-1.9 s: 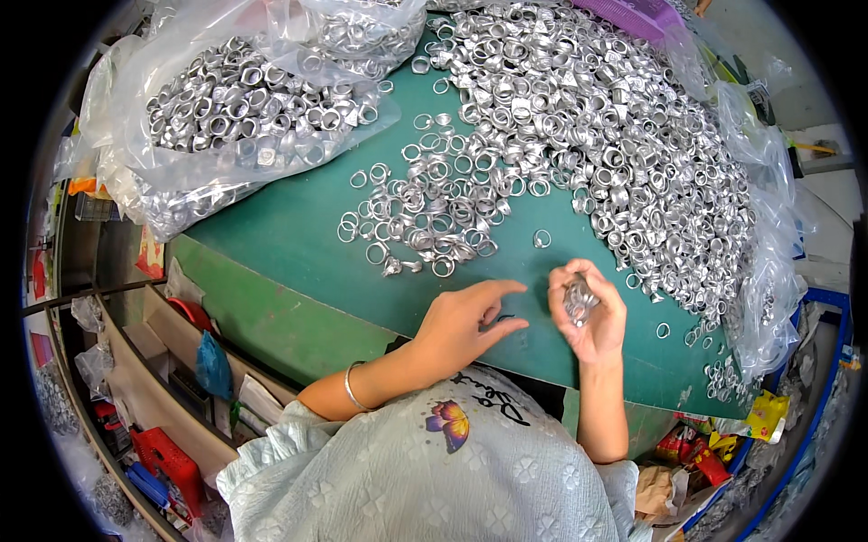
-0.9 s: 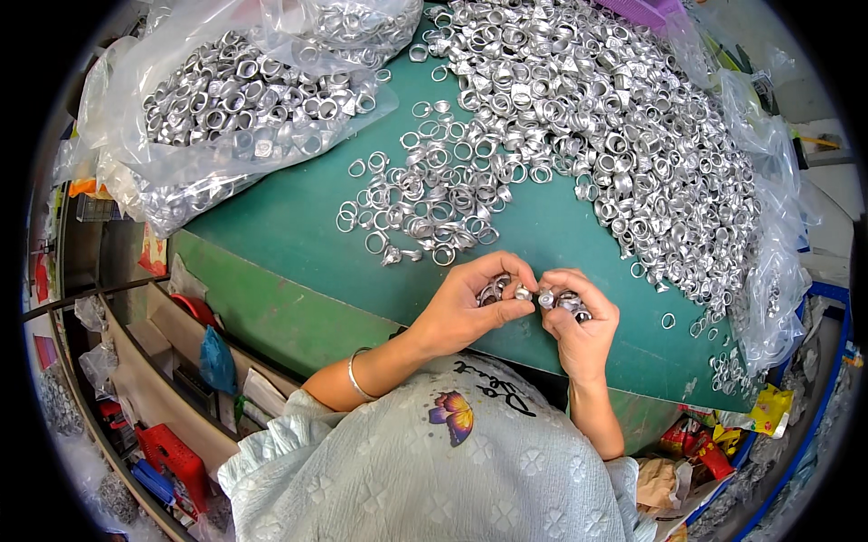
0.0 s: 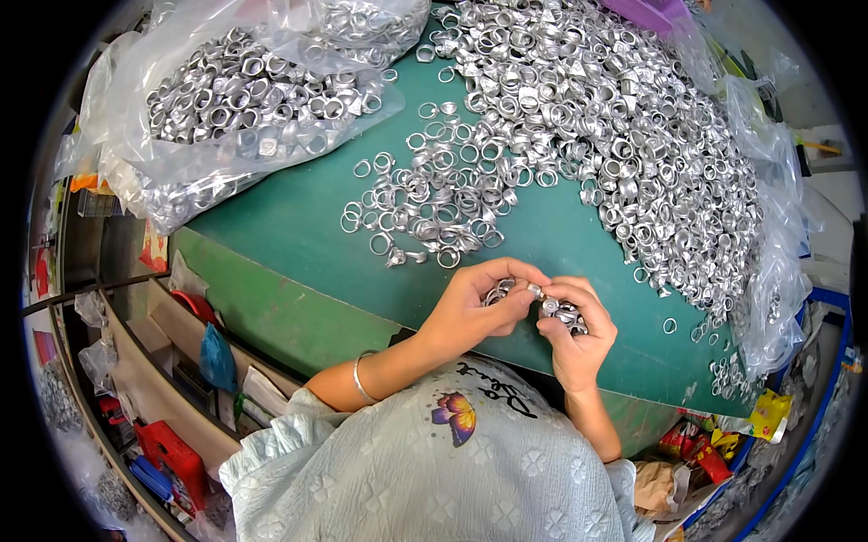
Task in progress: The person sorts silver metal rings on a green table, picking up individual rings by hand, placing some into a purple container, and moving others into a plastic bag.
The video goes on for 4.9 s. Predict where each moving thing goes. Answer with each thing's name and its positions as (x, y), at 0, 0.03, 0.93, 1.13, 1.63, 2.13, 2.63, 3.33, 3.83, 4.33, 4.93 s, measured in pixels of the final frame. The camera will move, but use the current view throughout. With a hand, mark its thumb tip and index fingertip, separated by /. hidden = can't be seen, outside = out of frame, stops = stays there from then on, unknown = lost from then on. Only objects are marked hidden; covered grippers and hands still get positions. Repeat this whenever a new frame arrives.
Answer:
handful of silver rings: (499, 291) (499, 292) (508, 310) (507, 311) (494, 287) (491, 269) (500, 269) (503, 267) (507, 271) (519, 275) (532, 274)
small bunch of silver rings: (566, 316) (565, 315) (571, 315) (566, 311) (589, 297) (722, 227) hidden hidden (769, 201) (723, 154) hidden
left hand: (529, 302)/(540, 279) (531, 303)/(542, 280) (539, 312)/(552, 288) (536, 315)/(549, 285) (509, 296)/(525, 273) (519, 273)/(529, 266) (521, 278)/(537, 267) (527, 277)/(541, 264) (530, 280)/(543, 269) (548, 284)/(563, 276) (560, 286)/(579, 276)
right hand: (528, 321)/(546, 290) (528, 321)/(546, 289) (549, 303)/(549, 282) (542, 311)/(545, 285) (568, 297)/(573, 264) (725, 198)/(709, 186) (729, 209)/(734, 184) (722, 210)/(734, 185) (757, 175)/(751, 167) (700, 139)/(683, 138) (498, 47)/(483, 56)

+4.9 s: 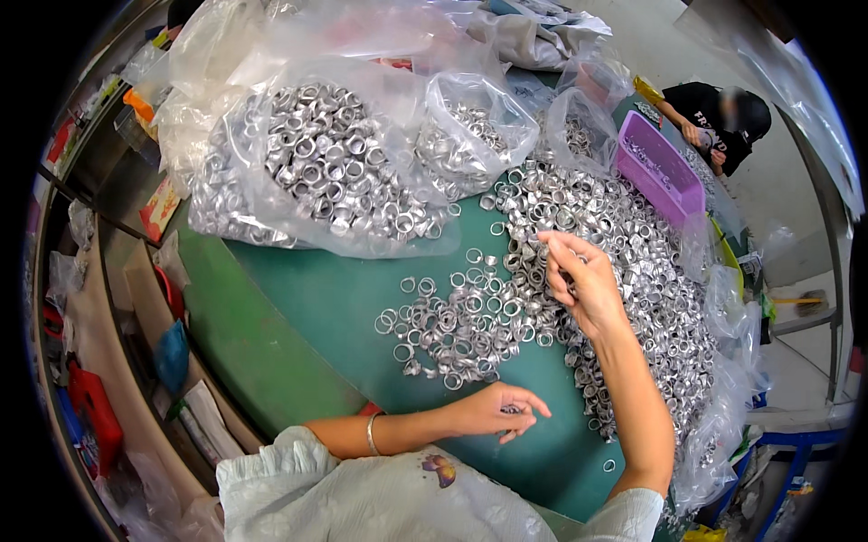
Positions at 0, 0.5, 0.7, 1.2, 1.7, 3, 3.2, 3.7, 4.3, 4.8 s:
handful of silver rings: (511, 408) (508, 405) (509, 408) (511, 409) (503, 424) (465, 419) (466, 406) (482, 163) (477, 420) (494, 419)
small bunch of silver rings: hidden hidden hidden (545, 138) (559, 333) (551, 416) (535, 366) (548, 402) (517, 443) (534, 439)
silver ring: hidden hidden hidden hidden hidden hidden hidden (542, 367) (514, 415) (516, 416)
left hand: (532, 422)/(548, 417) (532, 419)/(545, 413) (531, 421)/(546, 417) (532, 421)/(545, 417) (521, 443)/(536, 438) (496, 429)/(504, 408) (494, 411)/(503, 389) (516, 171)/(497, 132) (507, 425)/(525, 402) (509, 427)/(525, 404)
right hand: (554, 237)/(538, 235) (519, 193)/(526, 166) (510, 170)/(509, 147) (510, 136)/(515, 135) (532, 329)/(539, 319) (534, 397)/(528, 394) (521, 354)/(528, 353) (553, 367)/(539, 374) (527, 407)/(508, 411) (528, 415)/(516, 414)

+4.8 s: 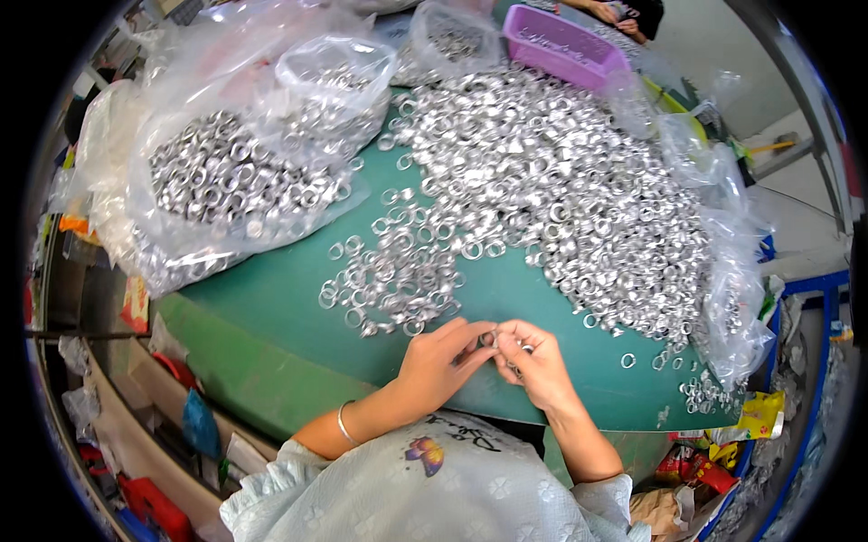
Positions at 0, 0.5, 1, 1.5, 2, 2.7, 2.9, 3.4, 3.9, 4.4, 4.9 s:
handful of silver rings: (468, 351) (454, 359) (448, 372) (440, 351) (460, 366) (461, 371) (464, 377) (439, 365) (441, 352) (444, 368) (457, 361)
small bunch of silver rings: (521, 358) (524, 353) (527, 347) (530, 343) (522, 364) (517, 385) (508, 386) (510, 294) (506, 357) (504, 383) (520, 365)
left hand: (489, 353)/(493, 323) (469, 322)/(491, 333) (460, 340)/(480, 353) (469, 350)/(477, 334) (496, 370)/(500, 341) (495, 377)/(499, 347) (497, 377)/(505, 343) (454, 335)/(462, 359) (478, 354)/(478, 322) (483, 372)/(488, 347) (489, 360)/(496, 332)
right hand: (502, 333)/(491, 338) (709, 167)/(710, 166) (486, 276)/(485, 253) (514, 307)/(506, 309) (500, 356)/(495, 353) (494, 369)/(497, 355) (511, 355)/(498, 338) (481, 288)/(494, 273) (514, 323)/(475, 333) (508, 342)/(469, 355) (508, 341)/(491, 340)

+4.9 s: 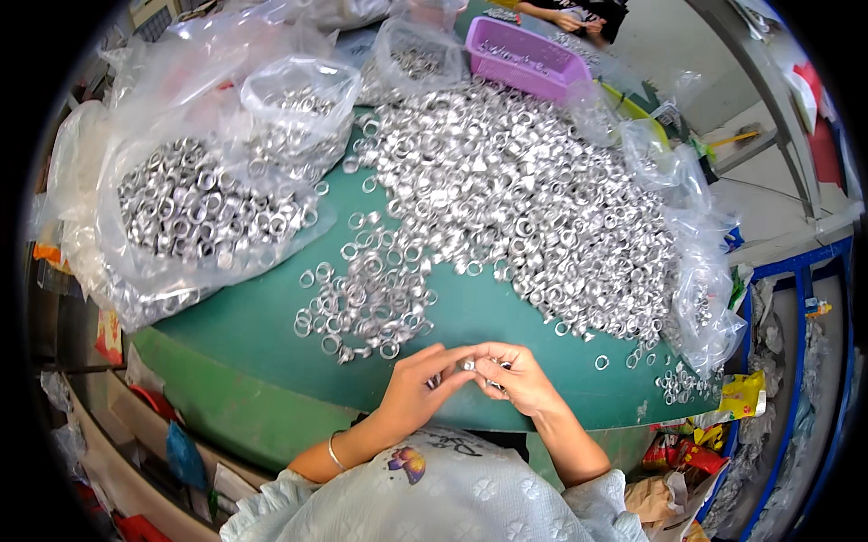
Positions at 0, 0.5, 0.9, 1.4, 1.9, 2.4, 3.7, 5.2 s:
handful of silver rings: (434, 381) (421, 356) (428, 370) (425, 378) (428, 387) (428, 383) (439, 399) (440, 387)
small bunch of silver rings: (496, 379) (508, 322) (516, 275) (502, 294) (489, 311) (508, 338) (510, 387) (500, 391)
wide silver ring: hidden hidden hidden hidden hidden (477, 315) (483, 381) (488, 375)
large silver ring: hidden hidden hidden hidden (456, 299) (459, 334) stops
left hand: (466, 377)/(470, 349) (449, 351)/(460, 336) (452, 364)/(464, 345) (447, 372)/(455, 348) (453, 381)/(460, 361) (447, 375)/(454, 353) (470, 396)/(483, 368) (476, 387)/(474, 377)
right hand: (482, 357)/(466, 357) (666, 162)/(659, 165) (492, 271)/(487, 251) (458, 255)/(471, 237) (468, 308)/(473, 295) (479, 332)/(488, 324) (484, 382)/(482, 368) (487, 373)/(473, 360)

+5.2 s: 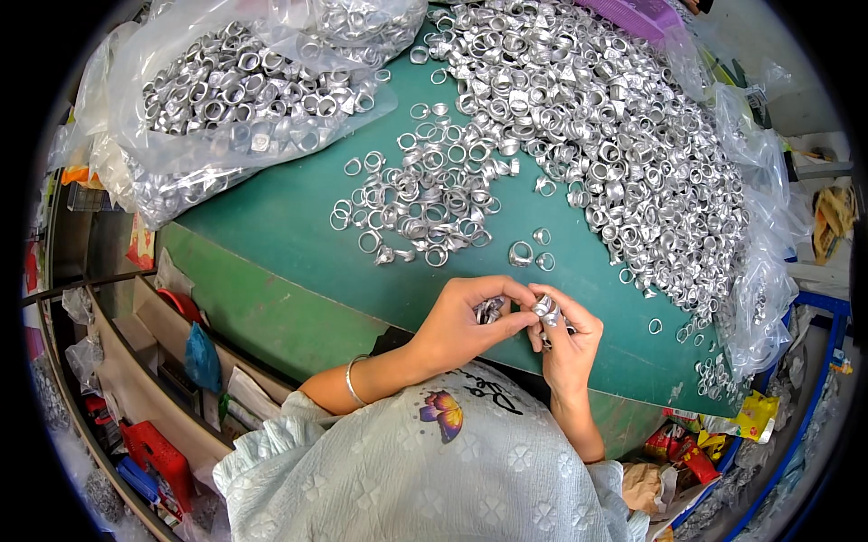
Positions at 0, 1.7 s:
handful of silver rings: (488, 310) (481, 249)
small bunch of silver rings: (553, 329) (569, 311)
wide silver ring: (545, 308) (524, 242)
left hand: (529, 318)/(529, 307) (520, 261)/(518, 245)
right hand: (542, 306)/(531, 288) (560, 291)/(550, 282)

